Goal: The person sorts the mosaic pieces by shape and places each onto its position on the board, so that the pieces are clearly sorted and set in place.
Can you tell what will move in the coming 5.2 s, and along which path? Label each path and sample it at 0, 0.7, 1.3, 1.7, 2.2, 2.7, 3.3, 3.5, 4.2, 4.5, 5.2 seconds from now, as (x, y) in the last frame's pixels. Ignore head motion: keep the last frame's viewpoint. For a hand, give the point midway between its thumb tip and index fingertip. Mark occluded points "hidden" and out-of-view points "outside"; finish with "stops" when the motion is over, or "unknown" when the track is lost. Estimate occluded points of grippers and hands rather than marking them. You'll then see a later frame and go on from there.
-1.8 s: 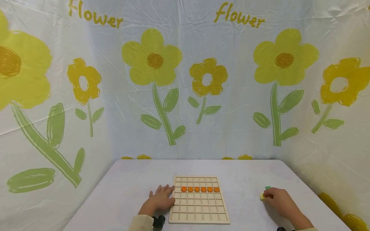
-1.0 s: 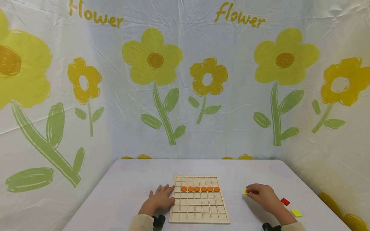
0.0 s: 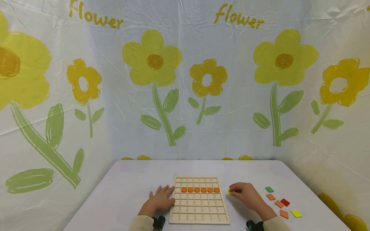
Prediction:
yellow square tile: (228, 191) (221, 194) (219, 196) stops
right hand: (232, 196) (223, 197) (221, 198) (220, 199) (220, 199) (229, 198) (242, 198) (245, 198) (259, 198) (264, 199) (269, 199)

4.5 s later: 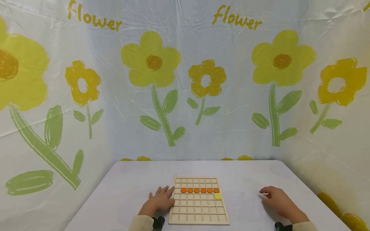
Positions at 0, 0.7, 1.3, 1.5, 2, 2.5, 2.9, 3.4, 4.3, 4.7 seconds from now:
orange square tile: hidden (271, 196) (269, 194) (268, 195) (261, 195) (253, 193) (247, 192) (238, 191) (224, 192) (218, 192)
right hand: (263, 199) (269, 199) (268, 199) (266, 199) (259, 199) (250, 196) (245, 194) (236, 194) (221, 197) (216, 197)

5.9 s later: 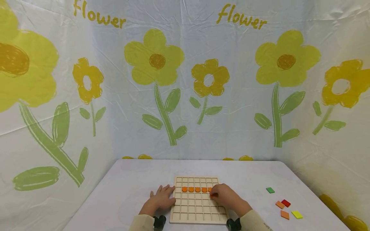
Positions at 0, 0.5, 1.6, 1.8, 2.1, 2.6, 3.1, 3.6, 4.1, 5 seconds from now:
right hand: (211, 200) (211, 200) (219, 199) (223, 198) (230, 197) (240, 195) (248, 193) (254, 190) (258, 189) (267, 192)

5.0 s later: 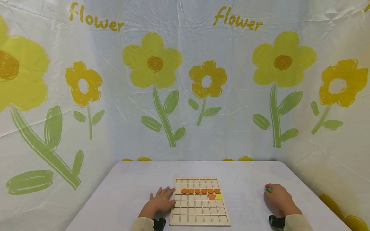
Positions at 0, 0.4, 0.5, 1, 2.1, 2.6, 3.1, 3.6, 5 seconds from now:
green square tile: (269, 190) (269, 191) (268, 190) (265, 192) (249, 189) (239, 190) (231, 191) (224, 191) (208, 195)
right hand: (268, 193) (267, 195) (267, 195) (265, 195) (246, 192) (237, 193) (229, 194) (222, 194) (206, 198)

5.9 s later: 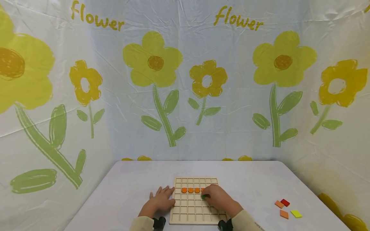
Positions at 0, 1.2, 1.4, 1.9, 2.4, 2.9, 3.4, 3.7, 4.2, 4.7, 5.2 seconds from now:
right hand: (204, 199) (207, 199) (209, 198) (219, 197) (230, 198) (239, 198) (249, 199) (256, 198) (267, 198) (274, 202) (278, 207)

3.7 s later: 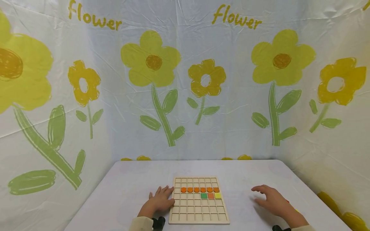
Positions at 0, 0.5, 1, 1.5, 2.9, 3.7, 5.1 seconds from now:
orange square tile: hidden hidden hidden (276, 201) (262, 193) (241, 190) (212, 191)
right hand: (255, 198) (267, 198) (274, 201) (278, 206) (261, 195) (240, 193) (209, 195)

